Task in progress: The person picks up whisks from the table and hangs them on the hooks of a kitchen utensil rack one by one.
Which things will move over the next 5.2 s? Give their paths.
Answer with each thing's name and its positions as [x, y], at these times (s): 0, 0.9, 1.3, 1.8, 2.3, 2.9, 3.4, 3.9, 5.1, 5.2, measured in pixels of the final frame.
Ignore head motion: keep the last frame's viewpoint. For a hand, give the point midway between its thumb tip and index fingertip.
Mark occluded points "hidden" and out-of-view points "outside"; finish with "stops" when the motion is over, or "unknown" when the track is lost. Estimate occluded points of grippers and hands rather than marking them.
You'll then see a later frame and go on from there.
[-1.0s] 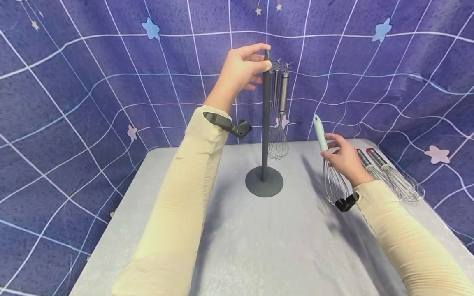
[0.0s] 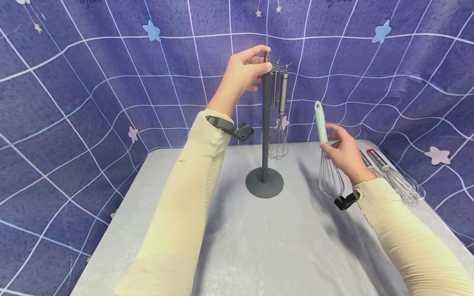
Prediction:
mint-green handled whisk: [324, 148] [324, 143] [323, 140] [322, 136] [321, 133] [319, 130] [317, 128] [314, 126] [308, 123] [307, 122]
right hand: [318, 134] [319, 128] [318, 125] [318, 121] [316, 118] [315, 115] [312, 114] [310, 112] [304, 110] [303, 109]

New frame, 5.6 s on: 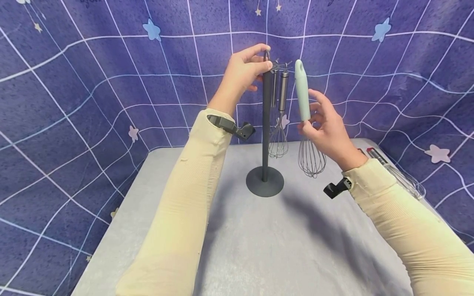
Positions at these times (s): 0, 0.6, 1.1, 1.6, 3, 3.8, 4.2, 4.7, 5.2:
mint-green handled whisk: [305, 120] [303, 120] [300, 119] [297, 120] [285, 118] [285, 117] stops
right hand: [302, 107] [299, 108] [296, 108] [293, 108] [282, 115] [280, 128] [277, 129] [286, 130] [303, 130]

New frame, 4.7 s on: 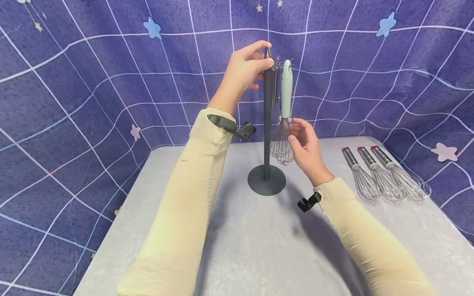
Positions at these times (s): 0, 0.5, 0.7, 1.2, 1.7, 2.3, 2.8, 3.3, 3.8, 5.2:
left hand: [268, 54] [268, 54] [268, 54] [268, 52] [267, 53] [268, 54] [266, 53] [260, 47] [257, 49] [254, 51]
right hand: [288, 128] [305, 129] [310, 131] [324, 134] [332, 136] [337, 136] [337, 137] [336, 137] [337, 137] [348, 135]

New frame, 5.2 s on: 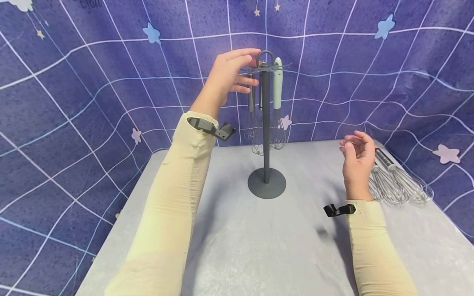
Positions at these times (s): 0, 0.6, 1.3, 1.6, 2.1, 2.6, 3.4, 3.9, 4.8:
steel whisk with red tip: [373, 186] [373, 186] [373, 186] [373, 186] [373, 186] [373, 186] [358, 176] [356, 174] [354, 170]
right hand: [347, 138] [364, 128] [360, 130] [356, 139] [352, 147] [352, 158] [351, 166] [350, 166] [349, 161]

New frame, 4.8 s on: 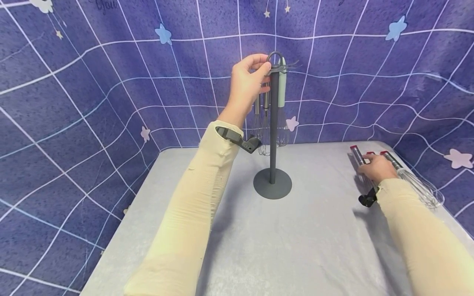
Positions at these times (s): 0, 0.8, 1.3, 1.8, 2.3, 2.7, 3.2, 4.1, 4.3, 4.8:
steel whisk with red tip: [364, 169] [366, 163] [361, 157] [356, 150] [353, 142] [350, 136] [347, 127] [347, 121] [346, 119] [344, 116]
right hand: [357, 163] [357, 153] [353, 146] [347, 138] [345, 130] [342, 123] [339, 112] [338, 105] [338, 104] [335, 102]

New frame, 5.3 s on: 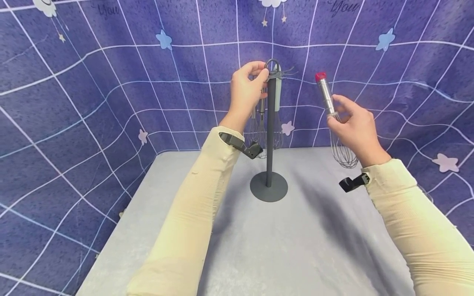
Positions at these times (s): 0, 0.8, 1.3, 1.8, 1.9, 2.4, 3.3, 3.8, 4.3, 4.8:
steel whisk with red tip: [335, 120] [329, 117] [325, 116] [322, 115] [321, 115] [317, 116] [311, 118] [307, 117] [300, 116] [296, 116]
right hand: [327, 106] [322, 105] [318, 104] [316, 104] [315, 104] [311, 105] [305, 108] [301, 108] [294, 115] [289, 116]

